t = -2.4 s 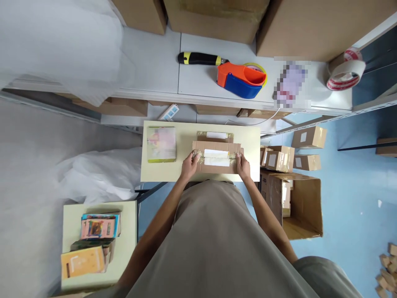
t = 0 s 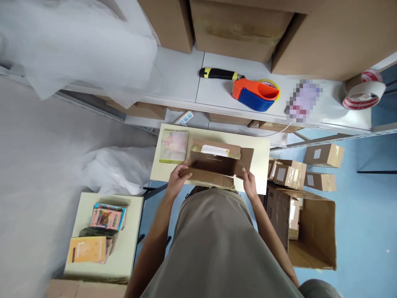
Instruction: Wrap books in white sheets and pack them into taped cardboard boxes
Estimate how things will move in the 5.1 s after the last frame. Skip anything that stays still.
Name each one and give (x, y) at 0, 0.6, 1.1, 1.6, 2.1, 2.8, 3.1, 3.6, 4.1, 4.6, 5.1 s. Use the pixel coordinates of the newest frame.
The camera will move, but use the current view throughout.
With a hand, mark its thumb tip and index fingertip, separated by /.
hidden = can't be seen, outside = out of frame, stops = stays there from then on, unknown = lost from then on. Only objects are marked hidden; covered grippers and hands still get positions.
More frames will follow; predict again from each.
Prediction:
small cardboard box with white labels: (215, 164) (220, 164) (222, 155) (219, 157) stops
green-edged book wrapped in white sheet: (174, 147) (174, 147) (174, 147) (174, 147) (173, 146) (160, 145) (151, 149) (212, 164) (226, 150) (225, 160) (196, 156)
left hand: (192, 172)/(187, 170) (199, 177)/(204, 169) (200, 175)/(205, 170) (202, 174)/(208, 170) (168, 156)/(166, 151) (155, 150)/(160, 150) (146, 162)/(158, 157) (203, 174)/(199, 170) (208, 153)/(210, 150) (215, 157)/(219, 152) (201, 162)/(206, 155)
right hand: (243, 167)/(237, 169) (239, 159)/(235, 149) (242, 136)/(243, 129) (233, 143)/(235, 142) (176, 155)/(179, 149) (169, 151)/(176, 146) (175, 159)/(183, 148) (225, 170)/(222, 164) (246, 157)/(248, 150) (247, 162)/(249, 154) (236, 162)/(238, 151)

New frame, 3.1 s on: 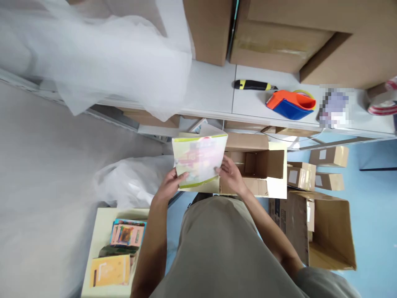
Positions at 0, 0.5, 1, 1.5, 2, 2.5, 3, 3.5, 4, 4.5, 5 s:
small cardboard box with white labels: (249, 165) (249, 165) (249, 165) (249, 166) (247, 165) (244, 162) (246, 156) (246, 159) (246, 161) (244, 165) (243, 165)
green-edged book wrapped in white sheet: (199, 160) (288, 173) (292, 158) (266, 166) (275, 167) (275, 167) (275, 167) (275, 167) hidden hidden hidden
left hand: (189, 173)/(192, 166) (249, 181)/(241, 178) (242, 160)/(244, 157) (238, 163)/(241, 157) (230, 169)/(234, 162) (219, 180)/(221, 163) (225, 161)/(220, 152) (224, 162)/(219, 153) (225, 160)/(223, 155) (223, 161)/(221, 160) (223, 161)/(221, 160)
right hand: (216, 168)/(217, 156) (270, 176)/(262, 171) (276, 161)/(276, 155) (277, 166)/(276, 158) (268, 167)/(267, 156) (258, 168)/(252, 165) (271, 157)/(269, 156) (278, 147)/(269, 144) (267, 162)/(262, 157) (264, 167)/(260, 161) (263, 168)/(260, 161)

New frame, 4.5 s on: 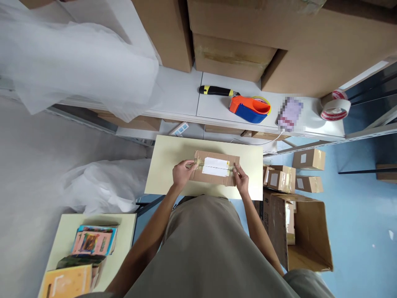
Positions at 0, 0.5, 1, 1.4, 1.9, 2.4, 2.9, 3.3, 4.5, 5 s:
orange and blue tape dispenser: (250, 108) (250, 108) (247, 109) (244, 113) (214, 156) (193, 176) (178, 187) (170, 188) (185, 168) (187, 170)
left hand: (196, 164)/(194, 163) (195, 164)/(194, 163) (223, 124)/(228, 120) (221, 132)/(225, 128) (198, 172)/(198, 168) (157, 180)/(164, 167) (132, 187)/(145, 184) (129, 183)/(145, 182) (194, 163)/(196, 165) (194, 171)/(193, 159)
right hand: (234, 170)/(233, 164) (234, 171)/(233, 164) (246, 118)/(255, 103) (241, 122)/(248, 116) (202, 169)/(211, 159) (180, 190)/(193, 178) (168, 202)/(180, 189) (159, 201)/(173, 188) (171, 168)/(191, 177) (173, 172)/(192, 178)

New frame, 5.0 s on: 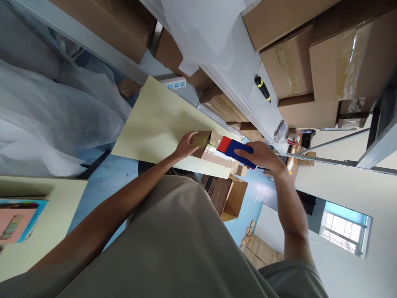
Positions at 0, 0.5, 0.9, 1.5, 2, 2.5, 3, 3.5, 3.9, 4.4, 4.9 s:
small cardboard box with white labels: (212, 148) (218, 150) (216, 151) (219, 152) (216, 152) (213, 151) (211, 151) (211, 151) (223, 153) stops
orange and blue tape dispenser: (237, 151) (243, 159) (243, 159) (232, 158) (244, 162) (245, 163) (239, 162) (233, 162) (247, 159) (276, 124) (271, 117)
left hand: (197, 146)/(198, 133) (208, 150)/(210, 141) (206, 151)/(207, 140) (210, 144)/(205, 144) (208, 143)/(204, 143) (208, 143)/(204, 142) (208, 143)/(203, 143) (208, 143)/(204, 143) (233, 146)/(231, 142) (276, 142)/(283, 138) (251, 141)/(255, 136)
right hand: (233, 150)/(243, 160) (239, 158)/(250, 165) (239, 159)/(246, 164) (231, 158)/(232, 155) (243, 163)/(244, 164) (244, 164)/(245, 163) (240, 164)/(240, 164) (233, 163)/(233, 165) (248, 164)/(246, 164) (273, 134)/(275, 128) (271, 132)/(275, 124)

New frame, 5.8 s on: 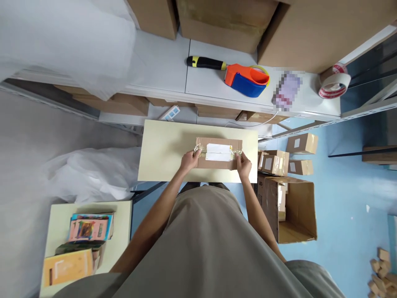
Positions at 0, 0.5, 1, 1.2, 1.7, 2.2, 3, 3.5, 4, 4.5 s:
small cardboard box with white labels: (218, 153) (215, 151) (212, 155) (213, 156) (215, 173) (229, 187) (267, 213) (293, 212) (292, 200) (293, 206)
left hand: (200, 149)/(198, 158) (193, 156)/(194, 153) (191, 169)/(192, 162) (189, 170)/(191, 163) (189, 172)/(190, 168) (223, 183)/(220, 181) (295, 215)/(289, 212) (327, 207)/(325, 203) (338, 204)/(338, 200) (321, 211)/(316, 208)

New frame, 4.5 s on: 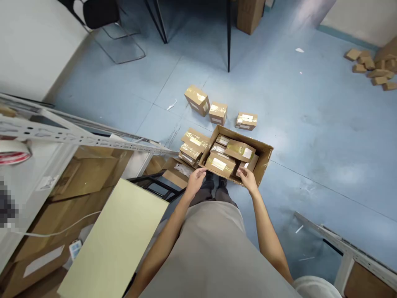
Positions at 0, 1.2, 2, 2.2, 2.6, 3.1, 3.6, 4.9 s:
left hand: (206, 171)/(207, 169) outside outside outside outside outside outside outside
right hand: (236, 169)/(236, 168) outside outside outside outside outside outside outside

